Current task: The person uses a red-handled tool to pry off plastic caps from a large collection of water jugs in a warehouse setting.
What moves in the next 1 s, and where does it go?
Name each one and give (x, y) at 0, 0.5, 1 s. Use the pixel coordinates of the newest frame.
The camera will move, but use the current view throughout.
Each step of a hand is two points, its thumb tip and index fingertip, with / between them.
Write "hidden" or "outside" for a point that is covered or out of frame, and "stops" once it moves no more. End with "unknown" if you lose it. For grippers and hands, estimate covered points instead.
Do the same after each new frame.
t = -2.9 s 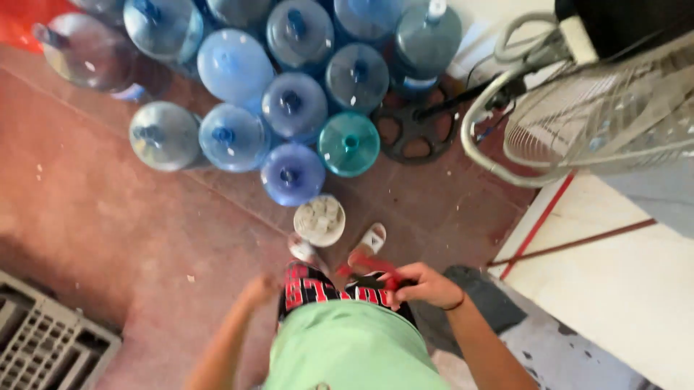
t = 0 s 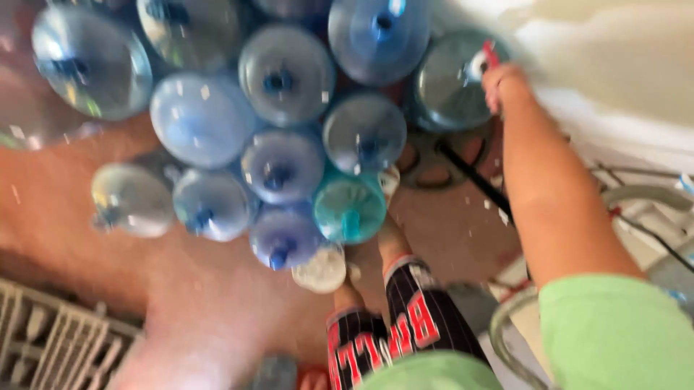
red-handled prying tool: (491, 60) (480, 81) (453, 164)
white plastic jug cap: (478, 65) (472, 74) (440, 146)
right hand: (494, 97)/(496, 94) (471, 91)/(475, 105) (440, 169)/(438, 179)

